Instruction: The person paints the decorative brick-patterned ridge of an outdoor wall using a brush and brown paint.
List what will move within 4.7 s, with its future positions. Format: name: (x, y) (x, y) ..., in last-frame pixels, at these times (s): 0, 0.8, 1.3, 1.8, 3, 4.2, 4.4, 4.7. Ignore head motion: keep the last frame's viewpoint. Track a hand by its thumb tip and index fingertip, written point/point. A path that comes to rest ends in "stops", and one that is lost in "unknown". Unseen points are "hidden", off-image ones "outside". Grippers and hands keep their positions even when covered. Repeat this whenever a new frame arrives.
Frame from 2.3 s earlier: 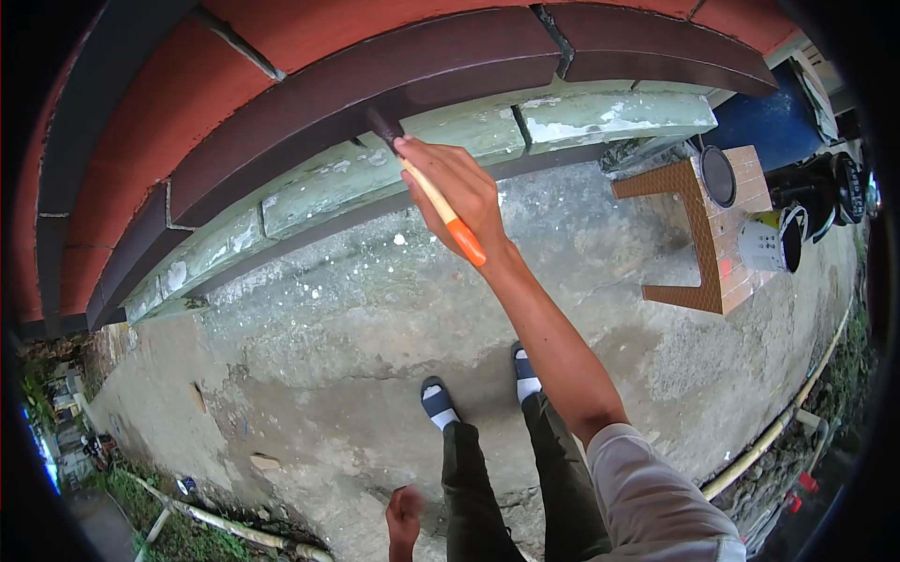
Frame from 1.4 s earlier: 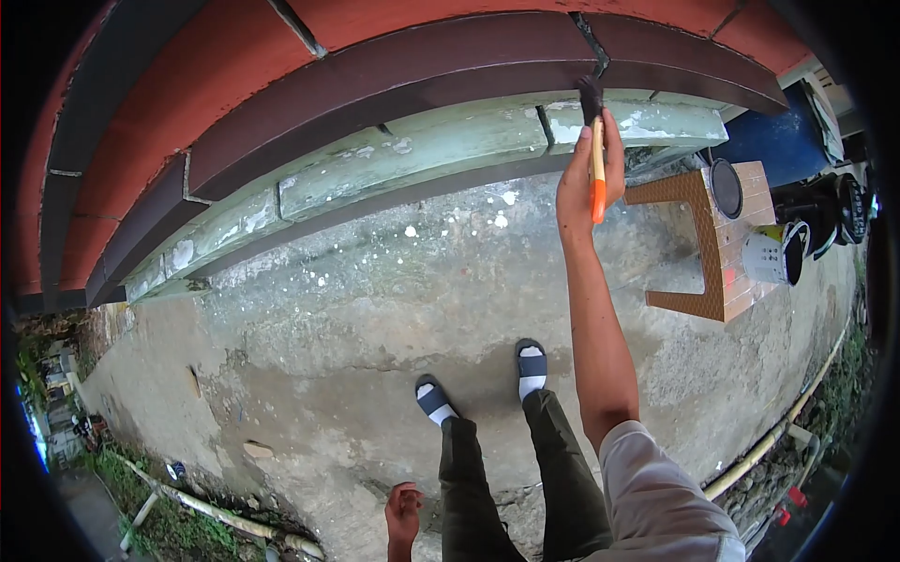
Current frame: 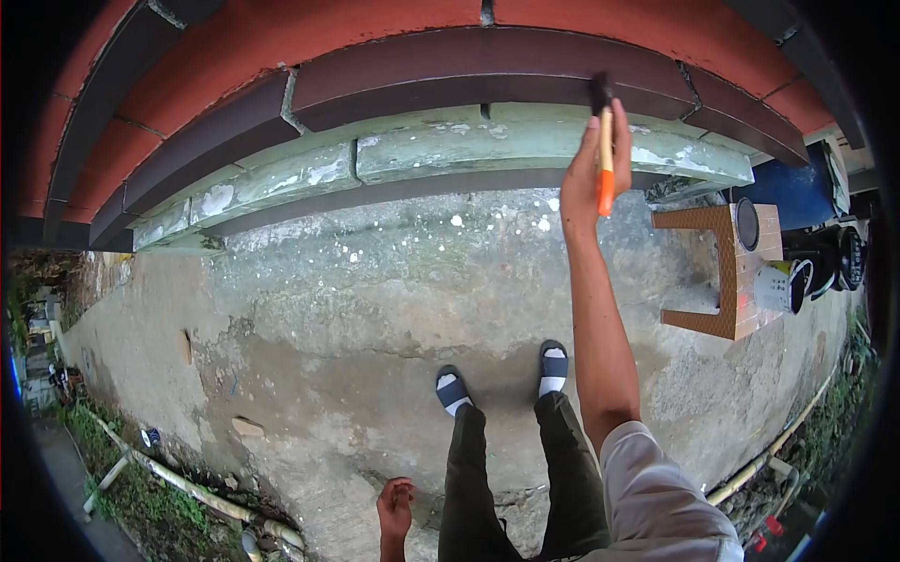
paintbrush with orange-tipped wooden handle: (605, 143) (486, 131) (644, 151) (553, 144) (394, 169) (298, 183) (417, 155) (337, 168)
left hand: (402, 487)/(408, 483) (361, 492)/(368, 488) (383, 487)/(391, 482) (389, 494)/(396, 489) (341, 486)/(349, 484) (316, 489)/(323, 487) (310, 485)/(318, 484) (307, 485)/(315, 482)
right hand: (594, 121)/(613, 103) (480, 115)/(479, 89) (631, 129)/(644, 114) (540, 131)/(545, 103) (383, 157)/(384, 137) (292, 169)/(285, 152) (409, 135)/(416, 114) (325, 151)/(324, 132)

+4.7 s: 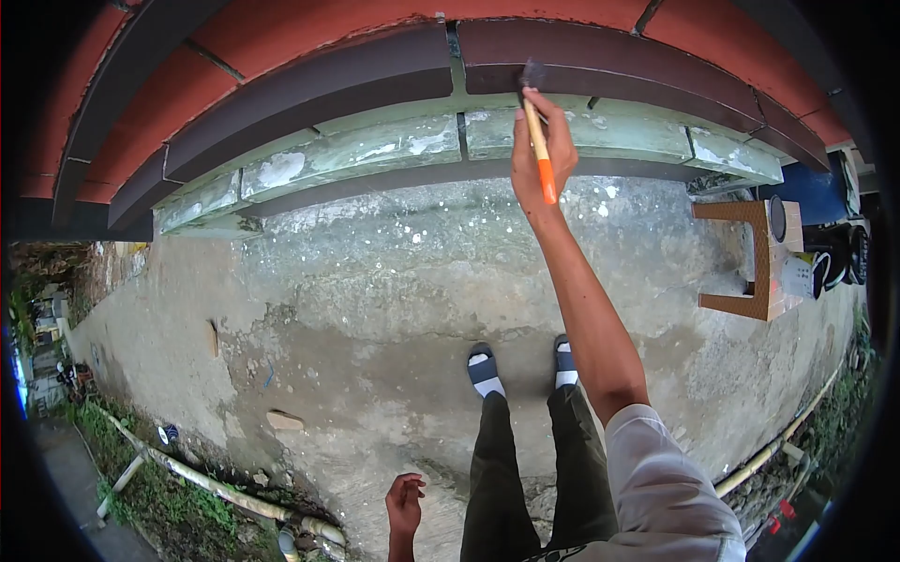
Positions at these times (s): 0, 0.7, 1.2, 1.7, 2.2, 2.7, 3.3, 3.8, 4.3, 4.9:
paintbrush with orange-tipped wooden handle: (537, 133) (488, 136) (493, 142) (494, 134) (479, 148) (511, 151) (494, 151) (688, 157) (651, 142) (760, 168)
left hand: (412, 482)/(420, 478) (414, 482)/(421, 479) (416, 485)/(423, 481) (422, 483)/(429, 479) (427, 484)/(434, 480) (430, 482)/(438, 479) (444, 481)/(451, 477) (448, 479)/(455, 476) (500, 461)/(508, 460) (550, 443)/(557, 441)
right hand: (523, 114)/(527, 95) (477, 119)/(477, 101) (482, 119)/(484, 105) (477, 116)/(480, 99) (472, 130)/(474, 114) (499, 131)/(509, 117) (487, 135)/(484, 124) (679, 130)/(681, 124) (640, 129)/(643, 118) (759, 154)/(762, 149)

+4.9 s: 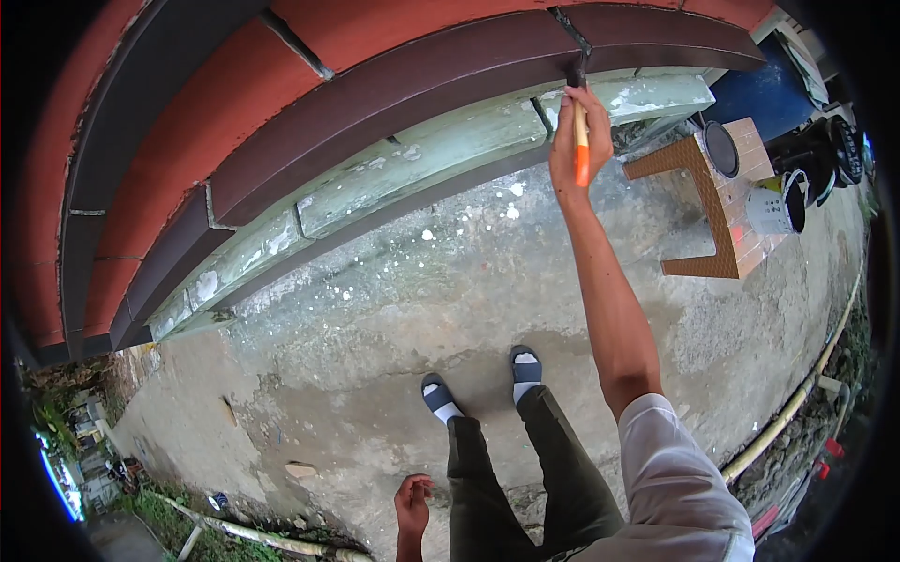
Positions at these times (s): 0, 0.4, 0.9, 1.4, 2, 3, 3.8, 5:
paintbrush with orange-tipped wooden handle: (579, 121) (406, 198) (546, 137) (290, 249) (201, 232) outside (448, 13) (184, 177)
left hand: (418, 481)/(428, 479) (418, 478)/(427, 475) (411, 484)/(421, 481) (371, 503)/(379, 499) (334, 507)/(341, 503) (351, 507)/(356, 503) (366, 509)/(372, 503) (296, 492)/(300, 484)
right hand: (570, 102)/(571, 91) (398, 195)/(386, 187) (534, 114)/(538, 103) (283, 242)/(273, 237) (188, 239)/(188, 220) (443, 15)/(454, 11) (421, 17)/(433, 10) (173, 173)/(183, 168)

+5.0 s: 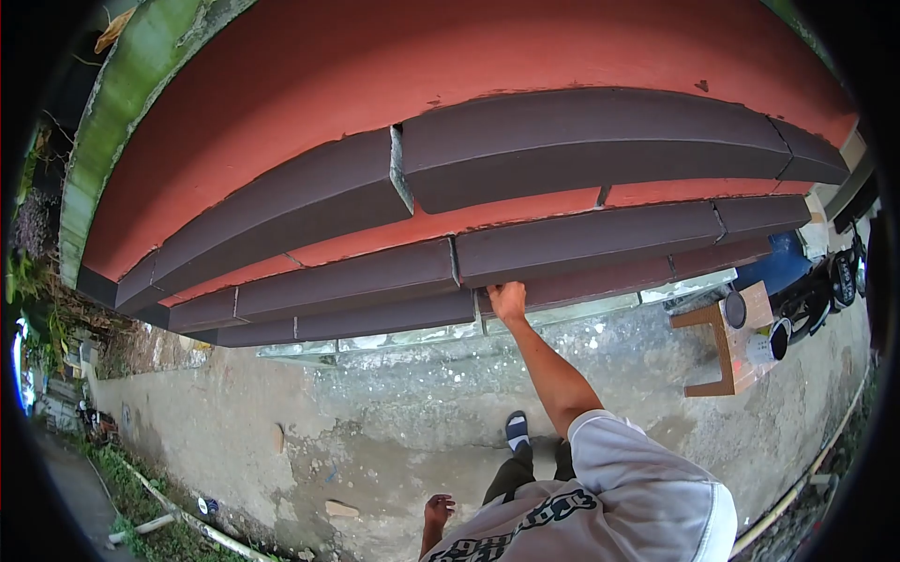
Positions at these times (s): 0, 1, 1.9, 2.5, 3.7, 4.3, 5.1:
paintbrush with orange-tipped wooden handle: (499, 288) (685, 414) (779, 459) (818, 387) (777, 335) (824, 340) (838, 310)
left hand: (446, 501)/(450, 496) (475, 443)/(479, 444) (656, 404)/(653, 406) (721, 361)/(717, 364) (724, 429)/(720, 432) (746, 361)/(744, 363) (706, 482)/(705, 482)
right hand: (492, 282)/(497, 281) (685, 409)/(688, 407) (783, 456)/(780, 456) (822, 384)/(818, 385) (776, 331)/(775, 330) (830, 343)/(826, 340) (842, 307)/(838, 302)

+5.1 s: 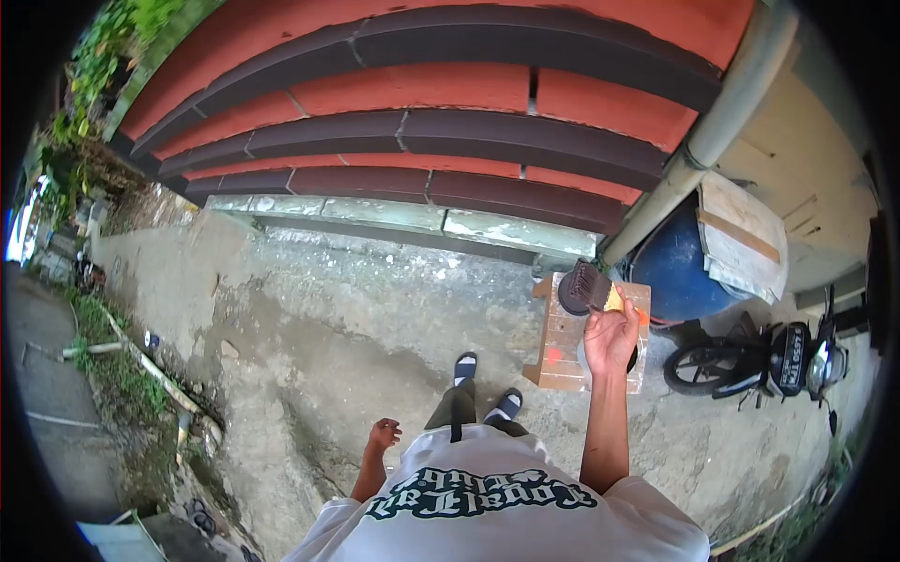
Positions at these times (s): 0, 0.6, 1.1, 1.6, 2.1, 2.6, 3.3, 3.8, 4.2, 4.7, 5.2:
paintbrush with orange-tipped wooden handle: (610, 298) (320, 286) (220, 269) (198, 217) (205, 204) (237, 189) (258, 175) (254, 178) (249, 176) (233, 178) (216, 181)
left hand: (395, 421)/(398, 423) (356, 457)/(361, 456) (277, 394)/(281, 392) (262, 386)/(266, 385) (226, 347)/(229, 350) (194, 299)/(198, 300) (194, 288)/(198, 291) (195, 279)/(199, 281) (192, 276)/(196, 277) (190, 281)/(194, 283) (186, 285)/(189, 287)
right hand: (628, 299)/(617, 284) (322, 289)/(324, 274) (217, 269)/(221, 258) (196, 217)/(198, 211) (202, 202)/(207, 198) (233, 186)/(239, 185) (256, 167)/(262, 165) (253, 169)/(259, 168) (248, 168)/(254, 168) (231, 171)/(237, 170) (214, 176)/(219, 175)

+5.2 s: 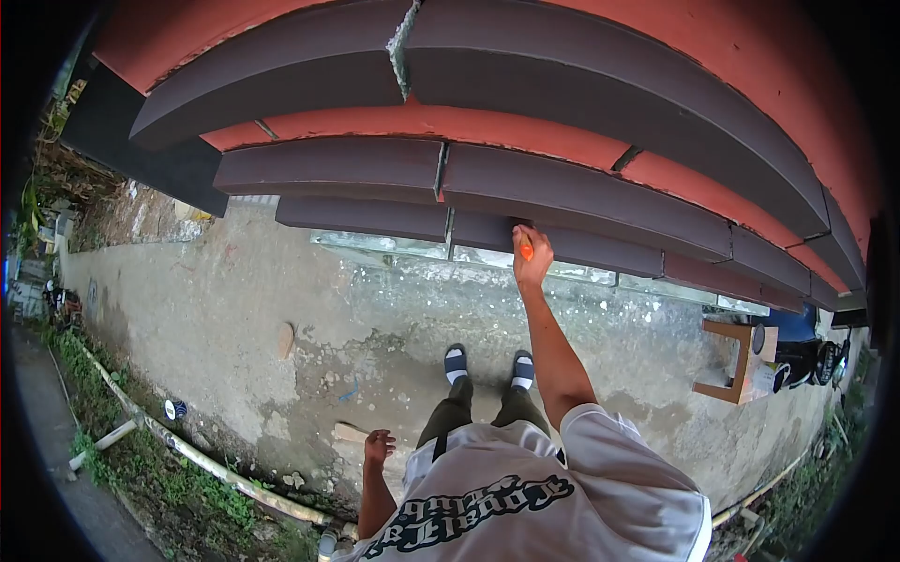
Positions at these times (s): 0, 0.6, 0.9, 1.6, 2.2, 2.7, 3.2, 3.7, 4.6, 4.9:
paintbrush with orange-tipped wooden handle: (525, 243) (463, 234) (511, 243) (659, 263) (673, 259) (626, 248) (622, 245) (680, 261) (640, 253) (644, 253)
left hand: (384, 432)/(389, 432) (367, 433)/(372, 432) (367, 420)/(371, 420) (414, 420)/(418, 418) (429, 427)/(433, 425) (435, 422)/(439, 421) (429, 423)/(434, 420) (431, 416)/(435, 414) (447, 422)/(451, 420) (450, 419)/(454, 417)
right hand: (519, 229)/(524, 226) (454, 223)/(460, 219) (503, 230)/(508, 226) (657, 251)/(657, 250) (667, 249)/(674, 251) (616, 244)/(618, 243) (622, 250)/(629, 247) (671, 257)/(678, 258) (637, 256)/(641, 252) (642, 243)/(645, 246)

